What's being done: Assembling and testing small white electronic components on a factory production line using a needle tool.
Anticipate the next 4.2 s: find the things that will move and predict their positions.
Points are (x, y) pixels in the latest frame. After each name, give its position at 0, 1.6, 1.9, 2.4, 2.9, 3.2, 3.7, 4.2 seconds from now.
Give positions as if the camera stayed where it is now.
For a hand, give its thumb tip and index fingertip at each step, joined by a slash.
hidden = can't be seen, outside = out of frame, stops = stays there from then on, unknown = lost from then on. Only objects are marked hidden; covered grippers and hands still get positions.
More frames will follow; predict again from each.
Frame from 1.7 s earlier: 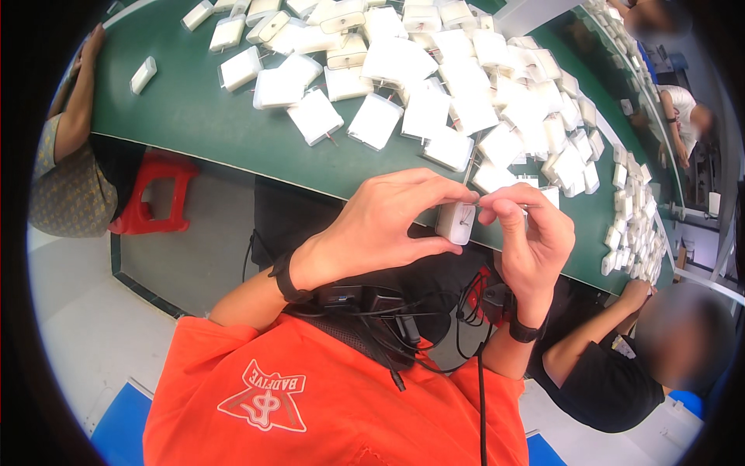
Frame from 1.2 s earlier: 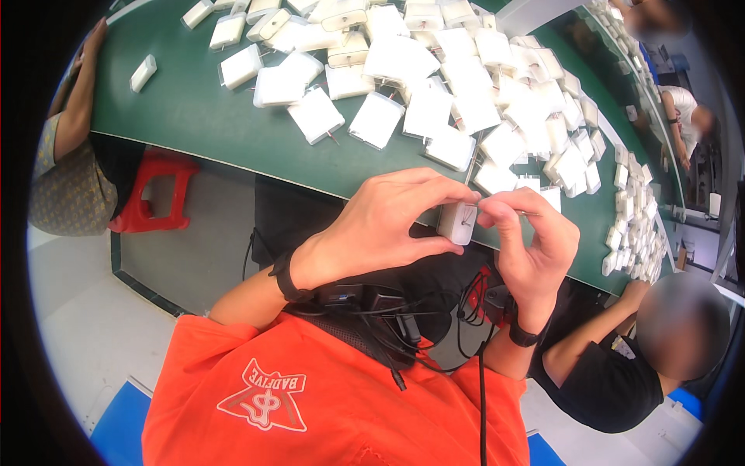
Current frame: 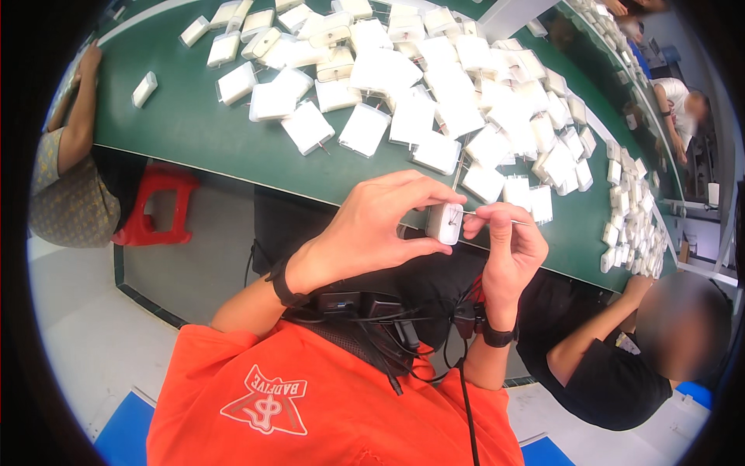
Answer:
thin metal needle tool: (496, 218) (495, 212) (492, 215) (502, 200) (522, 214) (499, 215) stops
right hand: (494, 211)/(479, 207) (464, 219)/(465, 209) (465, 221)/(463, 213) (480, 203)/(478, 198) (505, 206)/(499, 200) (490, 207)/(487, 204) (491, 203)/(488, 203) (492, 202)/(487, 197)

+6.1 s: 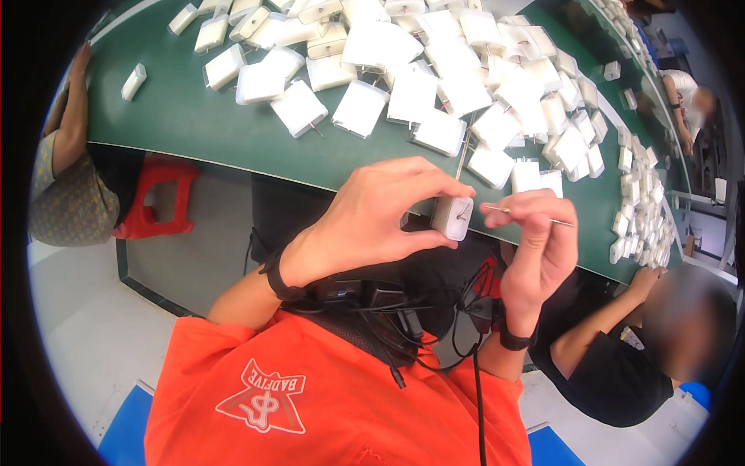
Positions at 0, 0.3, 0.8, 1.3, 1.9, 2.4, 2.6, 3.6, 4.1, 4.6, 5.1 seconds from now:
thin metal needle tool: (529, 216) (508, 216) (504, 226) (501, 211) (498, 195) (513, 195) (522, 189) (507, 210) (509, 210) (506, 211) (491, 185)
right hand: (537, 211)/(517, 213) (498, 207)/(492, 207) (478, 207)/(480, 212) (518, 198)/(506, 193) (465, 215)/(470, 202) (488, 203)/(487, 195) (509, 190)/(498, 192) (500, 200)/(498, 201) (497, 200)/(498, 200) (490, 200)/(492, 204) (477, 169)/(486, 185)

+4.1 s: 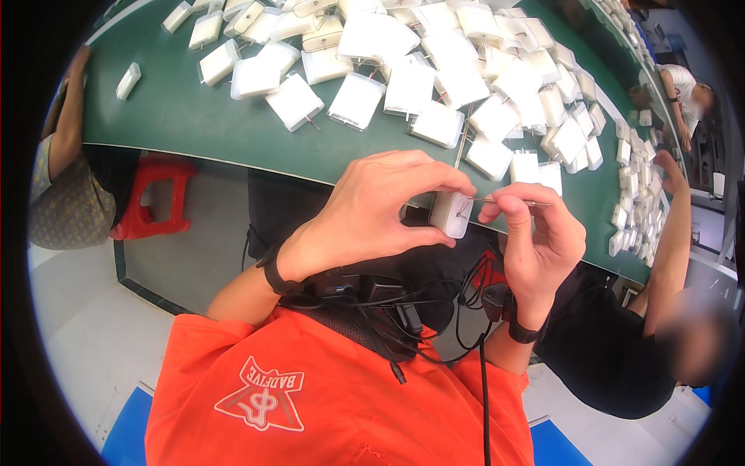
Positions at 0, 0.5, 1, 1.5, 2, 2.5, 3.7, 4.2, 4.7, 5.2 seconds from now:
thin metal needle tool: (510, 202) (507, 202) (491, 176) (548, 183) (528, 208) (506, 215) (509, 214) (542, 209) (494, 201) (441, 211)
left hand: (441, 233)/(464, 187) (439, 232)/(461, 185) (441, 235)/(456, 186) (440, 238)/(461, 192) (438, 236)/(456, 190) (441, 235)/(458, 190) (439, 230)/(457, 186) (439, 232)/(457, 187) (438, 223)/(454, 185) (443, 233)/(441, 187)
right hand: (497, 192)/(498, 192) (490, 192)/(492, 195) (477, 160)/(486, 176) (525, 172)/(519, 175) (502, 194)/(498, 192) (487, 209)/(493, 204) (496, 202)/(493, 201) (556, 201)/(524, 205) (458, 213)/(474, 205) (469, 222)/(468, 214)

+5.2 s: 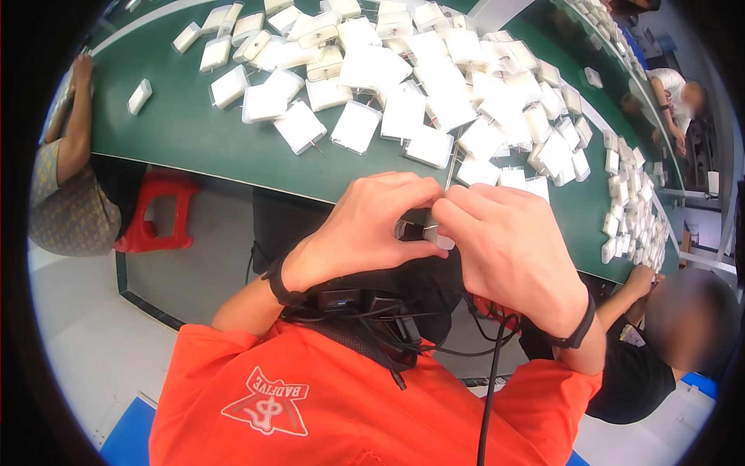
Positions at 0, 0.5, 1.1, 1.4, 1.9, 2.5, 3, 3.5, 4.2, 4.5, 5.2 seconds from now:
thin metal needle tool: (433, 226) (449, 201) (487, 202) (468, 202) (495, 202) (497, 206) (496, 215) (505, 217) (494, 203) (503, 203) (499, 226)
left hand: (437, 247)/(433, 204) (433, 248)/(435, 205) (437, 251)/(442, 209) (438, 250)/(441, 208) (436, 248)/(443, 207) stops
right hand: (459, 235)/(458, 227) (459, 218)/(466, 213) (469, 224)/(467, 209) (456, 215)/(454, 207) (472, 216)/(474, 208) (463, 223)/(468, 215) (464, 224)/(459, 217) (464, 227)/(465, 218) (460, 223)/(465, 215) (468, 221)/(472, 211) (484, 222)/(481, 218)

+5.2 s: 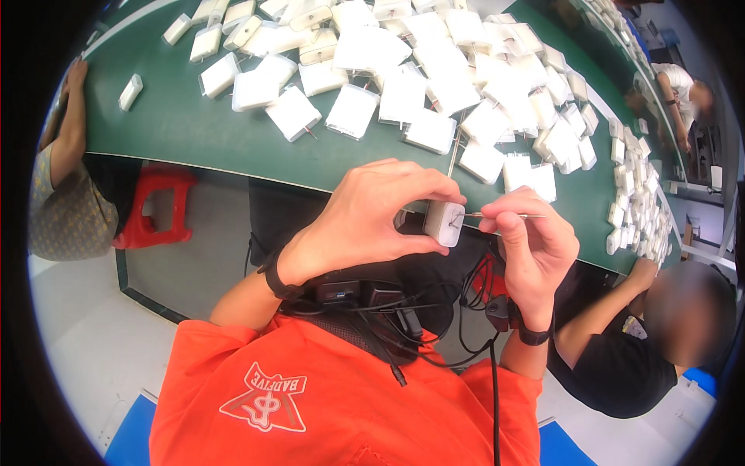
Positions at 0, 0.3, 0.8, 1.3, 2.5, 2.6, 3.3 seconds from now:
thin metal needle tool: (505, 216) (502, 213) (503, 211) (503, 212) (479, 182) (481, 183) (483, 204)
right hand: (490, 211)/(487, 207) (482, 208)/(480, 209) (493, 205)/(490, 204) (488, 209)/(489, 201) (471, 166)/(472, 179) (472, 165)/(472, 180) (463, 217)/(460, 210)

